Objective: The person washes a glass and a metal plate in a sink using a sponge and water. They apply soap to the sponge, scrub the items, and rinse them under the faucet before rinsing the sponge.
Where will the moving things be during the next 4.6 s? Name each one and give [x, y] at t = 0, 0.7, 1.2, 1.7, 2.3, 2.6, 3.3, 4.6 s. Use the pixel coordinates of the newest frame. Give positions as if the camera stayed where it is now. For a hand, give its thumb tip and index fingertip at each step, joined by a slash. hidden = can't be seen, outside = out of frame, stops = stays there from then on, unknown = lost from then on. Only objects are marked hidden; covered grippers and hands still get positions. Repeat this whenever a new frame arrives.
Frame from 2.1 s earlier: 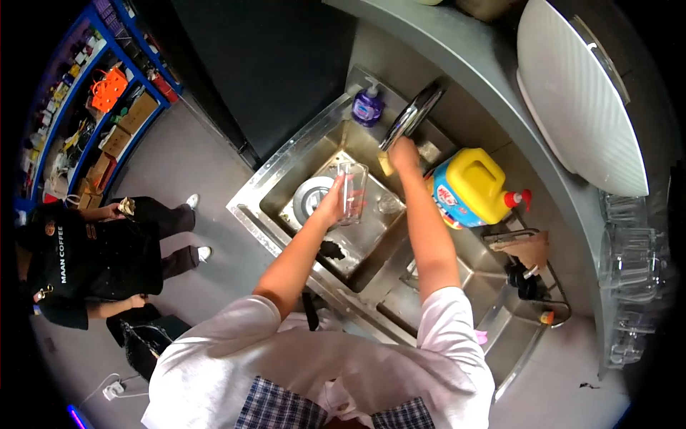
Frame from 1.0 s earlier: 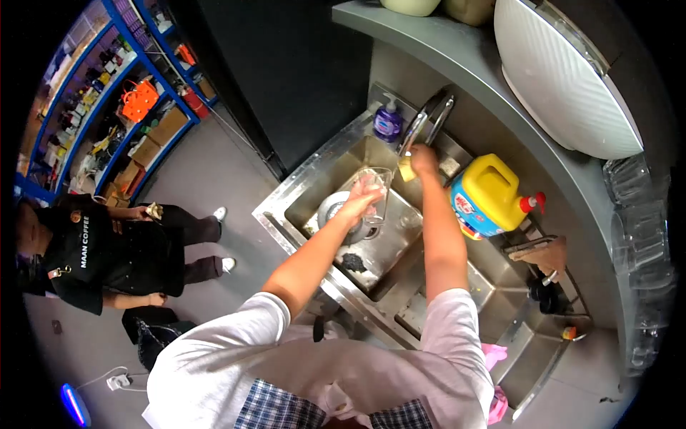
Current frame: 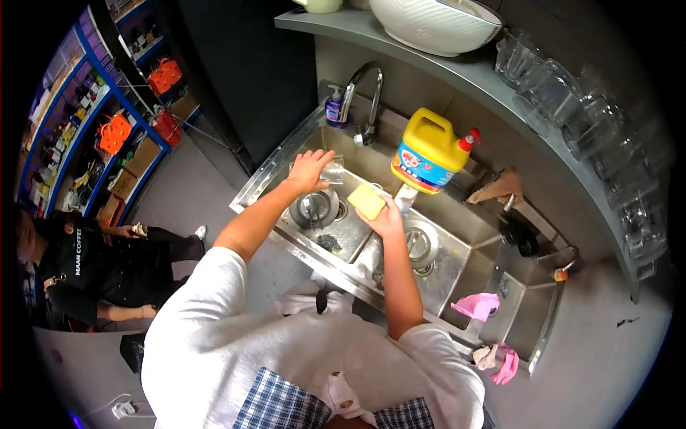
clear drinking glass: [322, 171] [321, 181] [326, 201] [330, 173] [324, 161] [328, 157] [336, 153] [328, 155]
yellow sponge: [367, 201] [391, 224] [373, 203] [363, 149] [360, 142] [358, 142] stops
left hand: [325, 184]/[333, 156] [329, 199]/[331, 171] [332, 189]/[325, 187] [338, 181]/[324, 164] [335, 173]/[323, 153] [340, 168]/[329, 148] [348, 165]/[335, 145] [341, 166]/[323, 144]
right hand: [383, 194]/[372, 188] [409, 220]/[394, 214] [386, 190]/[372, 187] [357, 140]/[365, 129] [355, 134]/[357, 129] [356, 133]/[357, 127] stops

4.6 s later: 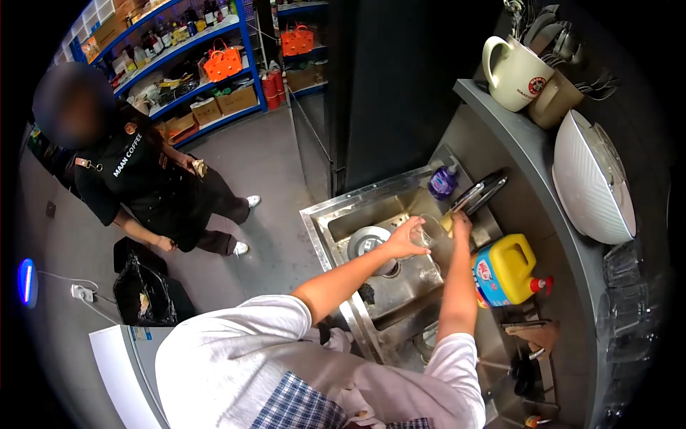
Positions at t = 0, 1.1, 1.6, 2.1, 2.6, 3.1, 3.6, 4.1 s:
clear drinking glass: [422, 234] [387, 272] [405, 281] [373, 277] [359, 260] [388, 271] [401, 263] [393, 242]
yellow sponge: [447, 223] [437, 322] [434, 322] [422, 321] [468, 318] [425, 320] [388, 311] [404, 289]
left hand: [429, 252]/[424, 220] [399, 283]/[391, 255] [415, 299]/[410, 264] [385, 281]/[374, 259] [370, 261]/[358, 244] [400, 280]/[389, 244] [409, 271]/[406, 235] [401, 237]/[396, 222]
right hand: [454, 213]/[455, 207] [449, 319]/[451, 306] [452, 322]/[445, 308] [439, 318]/[433, 308] [482, 327]/[477, 308] [439, 317]/[434, 308] [397, 302]/[394, 293] [405, 283]/[412, 275]

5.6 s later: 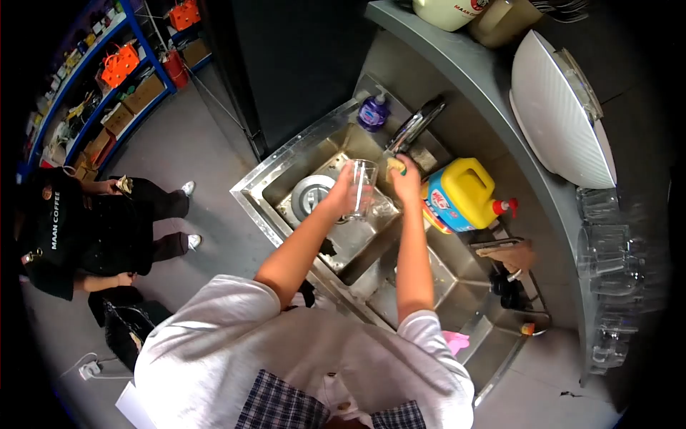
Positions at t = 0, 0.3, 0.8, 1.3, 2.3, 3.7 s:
clear drinking glass: [358, 190] [355, 194] [356, 200] [350, 204] [351, 237] [321, 233]
yellow sponge: [396, 166] [385, 185] [388, 180] [384, 184] [386, 262] [404, 251]
left hand: [347, 162]/[364, 175] [349, 166]/[359, 176] [356, 173]/[361, 181] [358, 177]/[360, 185] [369, 219]/[366, 212] [311, 216]/[324, 216]
right hand: [393, 169]/[399, 156] [376, 186]/[389, 174] [379, 182]/[396, 170] [374, 184]/[391, 175] [384, 256]/[377, 237] [428, 251]/[416, 235]

